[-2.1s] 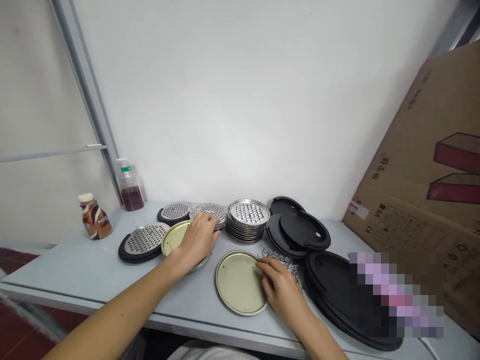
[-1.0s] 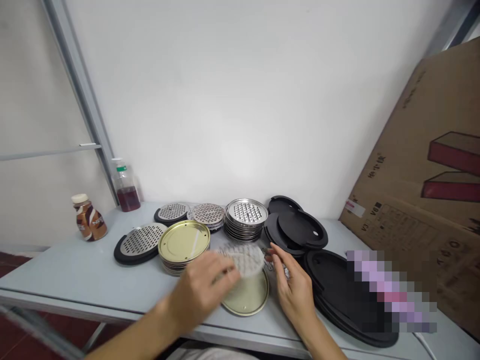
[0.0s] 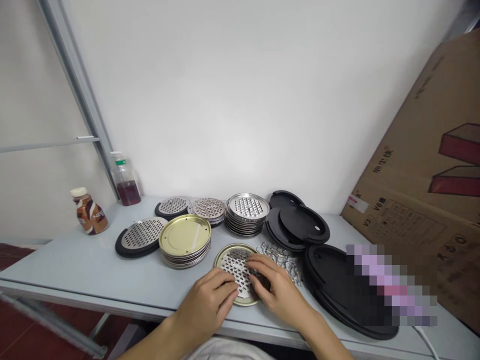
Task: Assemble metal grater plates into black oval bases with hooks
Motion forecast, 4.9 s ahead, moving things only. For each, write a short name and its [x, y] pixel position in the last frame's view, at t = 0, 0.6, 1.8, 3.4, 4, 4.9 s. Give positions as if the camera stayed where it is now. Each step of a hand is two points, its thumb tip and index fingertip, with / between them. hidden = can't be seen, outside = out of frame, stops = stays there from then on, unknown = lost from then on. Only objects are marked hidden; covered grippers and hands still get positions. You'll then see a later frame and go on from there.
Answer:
smartphone with white charging cable: [390, 284] [390, 284] [390, 284] [366, 257] [344, 259] [383, 287]
left hand: [235, 291]/[244, 292] [235, 292]/[238, 289] [238, 305]/[241, 278] [236, 299]/[240, 276] stops
right hand: [253, 277]/[243, 268] [253, 279]/[240, 266] [264, 276]/[244, 259] [377, 255]/[367, 249] [331, 278]/[341, 249] [371, 285]/[376, 269]

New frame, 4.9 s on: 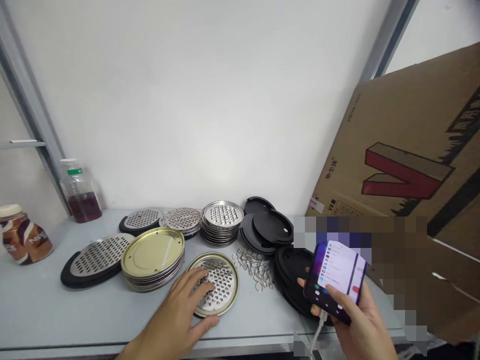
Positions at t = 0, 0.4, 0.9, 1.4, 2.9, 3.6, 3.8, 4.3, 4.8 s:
smartphone with white charging cable: [336, 279] [338, 280] [335, 279] [334, 279] [327, 279] [331, 287] [334, 289] [322, 290] [319, 292]
right hand: [326, 279]/[330, 264] [333, 276]/[330, 262] [328, 279]/[330, 260] [324, 280]/[330, 257] [321, 277]/[320, 259] [349, 261]/[320, 262] [357, 262]/[321, 263] [326, 275]/[307, 265] [315, 283]/[311, 263]

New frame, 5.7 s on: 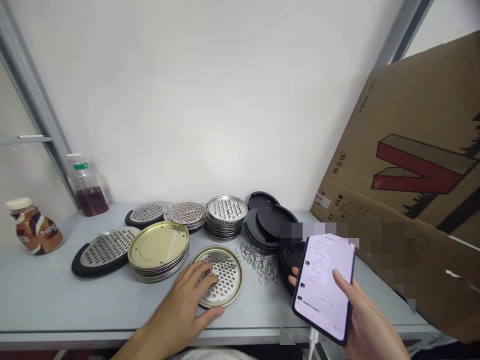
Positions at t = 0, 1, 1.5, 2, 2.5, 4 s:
right hand: [328, 263]/[316, 258] [321, 271]/[316, 259] [321, 275]/[315, 260] [322, 279]/[315, 259] [331, 264]/[316, 260] [328, 275]/[316, 261]

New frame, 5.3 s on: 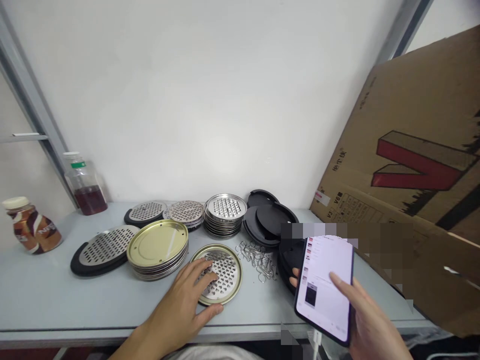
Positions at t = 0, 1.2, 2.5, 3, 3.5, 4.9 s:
right hand: [328, 265]/[312, 259] [327, 269]/[316, 258] [316, 277]/[316, 258] [322, 270]/[316, 259] [321, 272]/[313, 261] [316, 280]/[314, 259]

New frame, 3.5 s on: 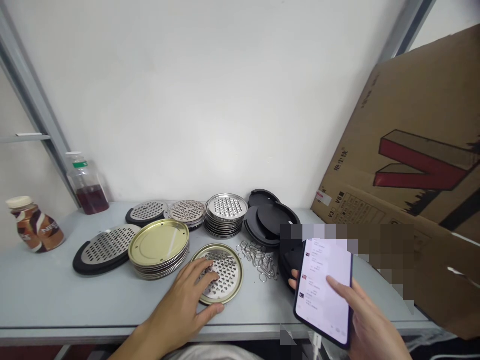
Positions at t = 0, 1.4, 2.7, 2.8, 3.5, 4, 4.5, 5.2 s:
right hand: [323, 273]/[315, 261] [318, 280]/[315, 260] [324, 276]/[317, 261] [325, 272]/[316, 262] [327, 268]/[317, 261] [326, 274]/[317, 260] [324, 283]/[316, 260] [323, 282]/[314, 261]

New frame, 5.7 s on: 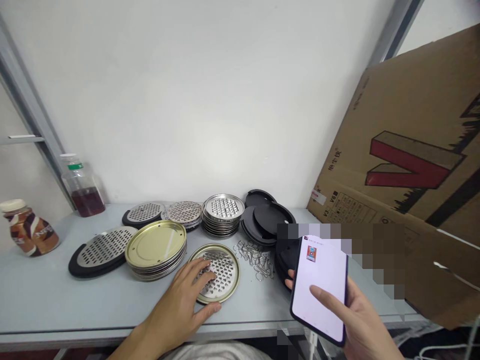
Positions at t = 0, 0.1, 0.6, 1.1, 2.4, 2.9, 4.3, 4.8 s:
smartphone with white charging cable: [319, 288] [323, 289] [323, 283] [324, 285] hidden [296, 317] hidden hidden
right hand: [310, 278]/[309, 258] [307, 277]/[313, 258] [315, 273]/[326, 251] [311, 270]/[321, 255] unknown

